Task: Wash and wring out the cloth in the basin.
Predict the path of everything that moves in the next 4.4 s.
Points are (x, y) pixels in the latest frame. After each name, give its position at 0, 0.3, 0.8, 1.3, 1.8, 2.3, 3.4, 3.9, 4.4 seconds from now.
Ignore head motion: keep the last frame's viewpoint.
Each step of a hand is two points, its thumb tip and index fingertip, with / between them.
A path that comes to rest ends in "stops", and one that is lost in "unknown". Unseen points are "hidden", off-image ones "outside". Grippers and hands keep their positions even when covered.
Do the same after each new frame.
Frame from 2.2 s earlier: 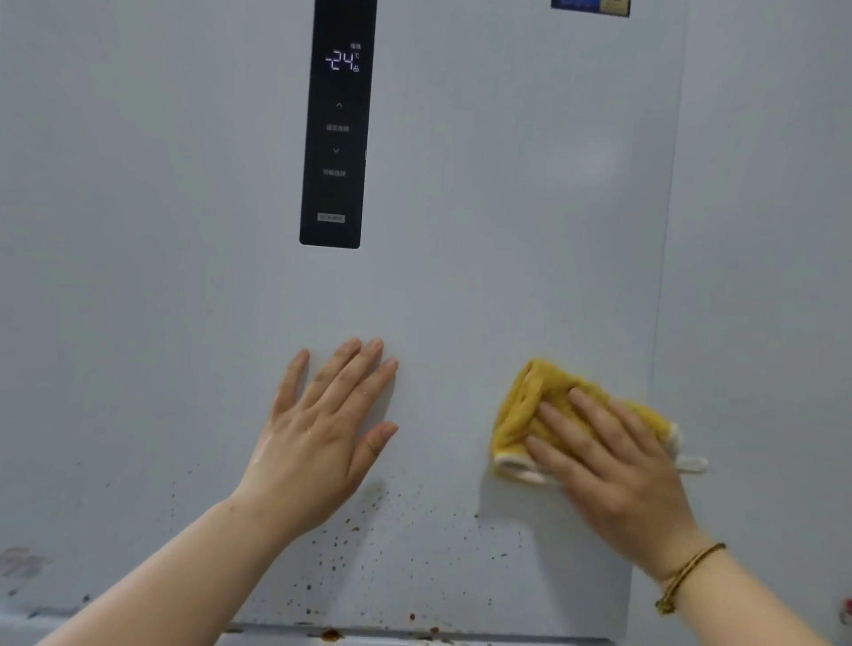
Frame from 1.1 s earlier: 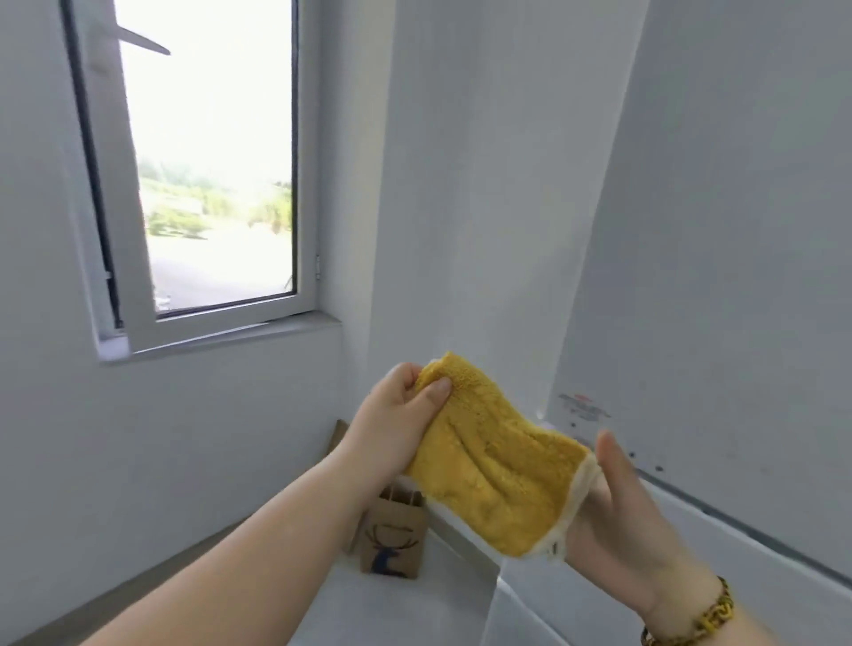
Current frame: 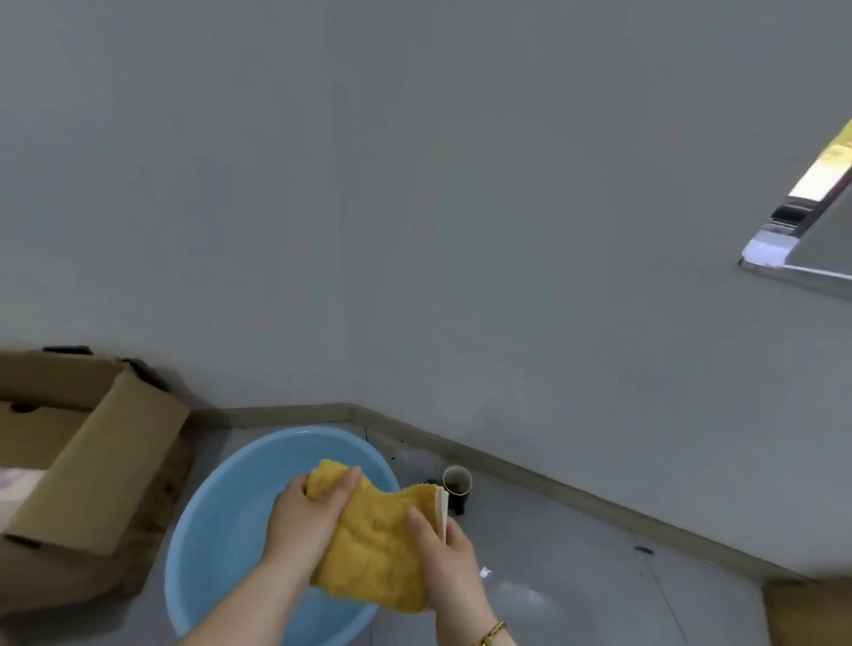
yellow cloth: (375, 539) (311, 553) (310, 552) (300, 549) (284, 539) (293, 547) (287, 525) (310, 518) (292, 526)
left hand: (360, 466)/(345, 480) (289, 503)/(284, 523) (294, 518)/(290, 533) (279, 513)/(277, 527) (277, 494)/(290, 512) (281, 502)/(288, 522) (281, 499)/(287, 505) (306, 504)/(285, 495) (293, 494)/(292, 510)
right hand: (409, 508)/(410, 517) (329, 519)/(330, 530) (316, 529)/(330, 528) (304, 525)/(306, 532) (284, 507)/(280, 525) (303, 511)/(303, 535) (271, 539)/(294, 495) (302, 534)/(302, 534) (278, 542)/(282, 524)

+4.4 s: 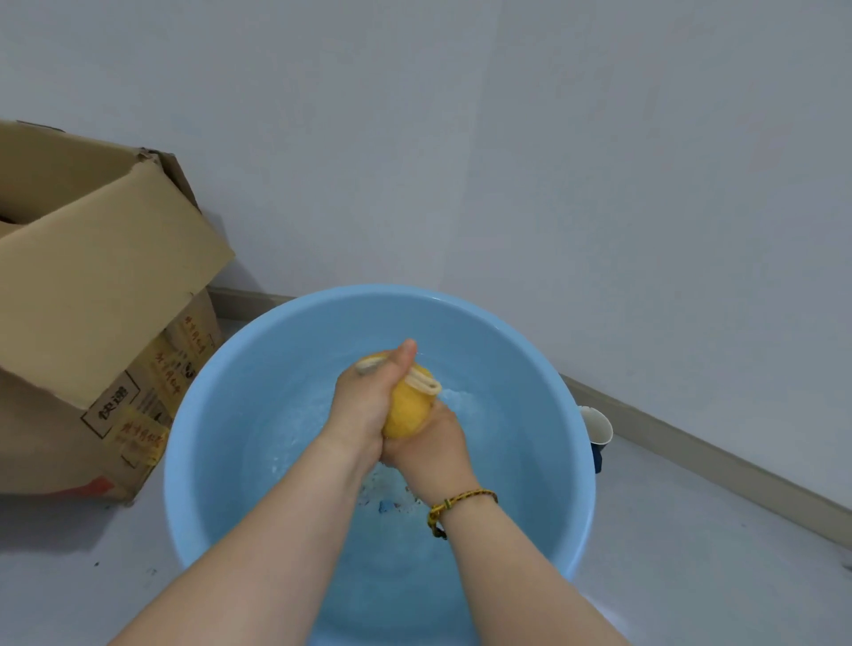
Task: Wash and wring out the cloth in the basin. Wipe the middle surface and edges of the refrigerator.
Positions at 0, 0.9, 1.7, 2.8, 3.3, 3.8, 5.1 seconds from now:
yellow cloth: (406, 402) (397, 458) (420, 459) hidden hidden hidden hidden
left hand: (416, 344)/(421, 362) (442, 471)/(441, 463) (411, 450)/(407, 425) unknown
right hand: (373, 430)/(380, 404) (438, 402)/(429, 427) (429, 455)/(422, 441) unknown

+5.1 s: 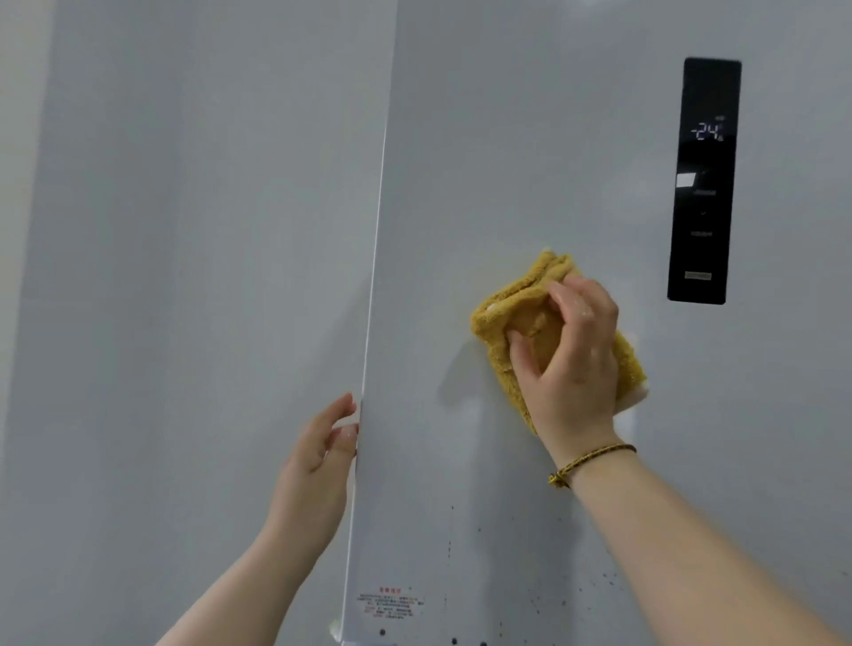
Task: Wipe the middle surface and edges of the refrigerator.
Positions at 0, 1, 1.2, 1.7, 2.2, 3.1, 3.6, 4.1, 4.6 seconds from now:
yellow cloth: (552, 346) (463, 439) (444, 473) (479, 458) (560, 464) (616, 612) (643, 616) (728, 633) (772, 636)
left hand: (349, 417)/(363, 390) (328, 422)/(371, 419) (328, 431)/(367, 423) (349, 440)/(372, 419) (396, 468)/(363, 413) (529, 560)/(488, 505) (538, 569)/(498, 510) (665, 595)/(607, 522) (674, 598)/(606, 534)
right hand: (519, 321)/(540, 279) (444, 474)/(414, 450) (419, 518)/(390, 467) (452, 482)/(429, 441) (528, 494)/(507, 457) (611, 642)/(563, 614) outside/(598, 629) outside/(667, 636) outside/(709, 621)

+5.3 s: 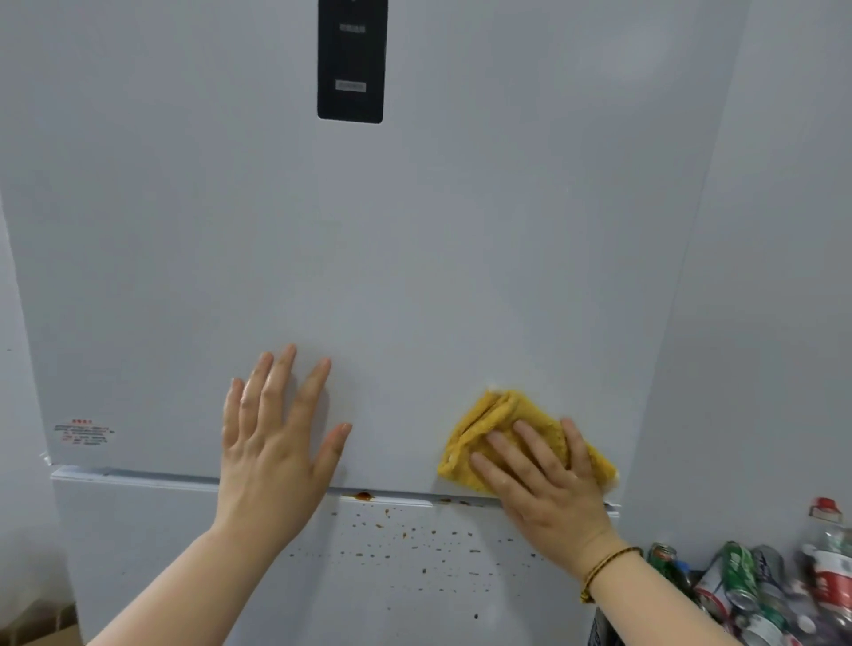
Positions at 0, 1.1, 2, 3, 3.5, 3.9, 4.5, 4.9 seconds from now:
yellow cloth: (522, 448) (733, 174) (780, 20) outside (724, 76) (738, 144) (692, 213) (703, 294)
left hand: (345, 400)/(318, 360) (688, 153)/(671, 82) (779, 135)/(701, 17) (721, 138)/(685, 26) (699, 135)/(669, 34) (712, 245)/(692, 137) (717, 306)/(637, 221) (681, 312)/(624, 226)
right hand: (502, 462)/(480, 431) (717, 169)/(744, 120) outside outside (740, 47)/outside (752, 135)/(762, 60) (692, 208)/(710, 145) (681, 304)/(708, 228)

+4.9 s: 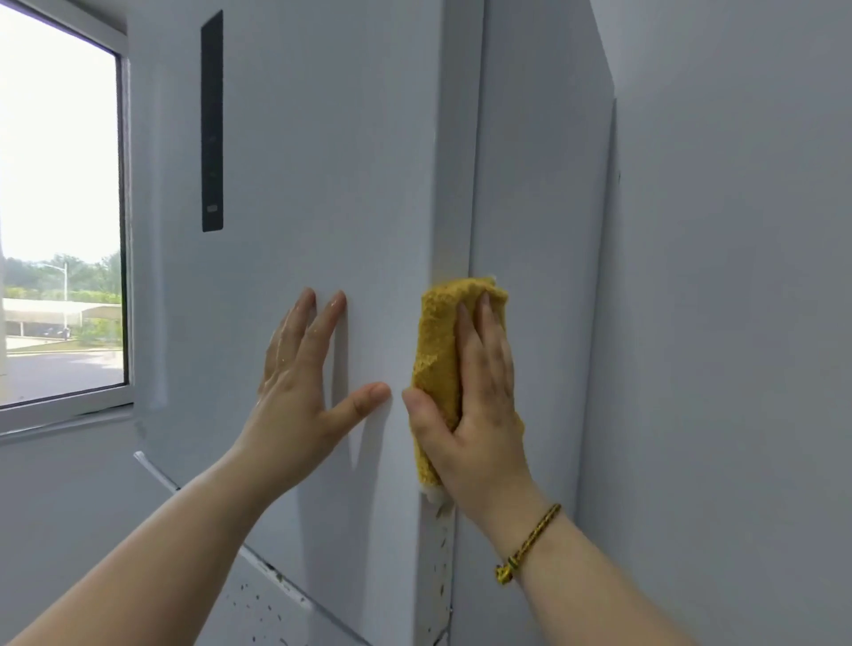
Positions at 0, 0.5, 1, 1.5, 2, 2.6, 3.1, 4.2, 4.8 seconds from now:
yellow cloth: (455, 380) (426, 557) outside outside (415, 365) (363, 294) (320, 358) (62, 456) (101, 555)
middle refrigerator door: (266, 615) (266, 615) (266, 615) (266, 615) (266, 615) (266, 615) (266, 615) (266, 615) outside
left hand: (402, 401)/(342, 291) (344, 508)/(302, 423) (327, 493)/(296, 428) (317, 490)/(285, 425) (263, 472)/(265, 409) (252, 391)/(220, 338) (151, 389)/(136, 359) (69, 440)/(68, 408) (133, 483)/(152, 468)
right hand: (401, 389)/(449, 287) (373, 552)/(446, 465) outside/(469, 561) outside/(470, 576) (353, 389)/(367, 311) (314, 326)/(311, 252) (295, 345)/(316, 290) (80, 441)/(72, 425) (139, 531)/(121, 507)

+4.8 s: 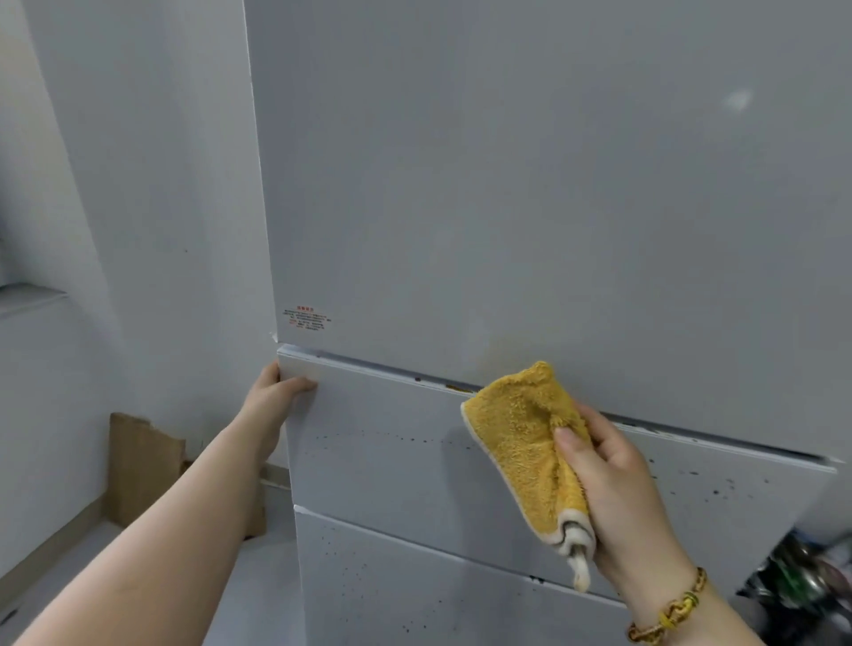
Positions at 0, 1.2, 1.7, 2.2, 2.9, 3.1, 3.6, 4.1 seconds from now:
yellow cloth: (530, 453) (308, 537) (758, 506) (651, 492) (748, 494) (622, 476) (357, 403) (247, 393)
middle refrigerator door: (513, 486) (557, 599) (514, 598) (507, 592) (517, 583) (510, 557) (521, 504) (524, 489)
left hand: (313, 382)/(305, 362) (146, 555)/(172, 526) (320, 574)/(290, 488) (329, 561)/(294, 465) (315, 543)/(298, 447) (308, 498)/(274, 407) (250, 409)/(268, 394) (269, 379)/(276, 388)
right hand: (546, 420)/(538, 401) (249, 624)/(222, 529) (709, 520)/(680, 465) (608, 494)/(578, 468) (702, 490)/(684, 437) (578, 497)/(564, 452) (307, 415)/(313, 394) (240, 384)/(239, 348)

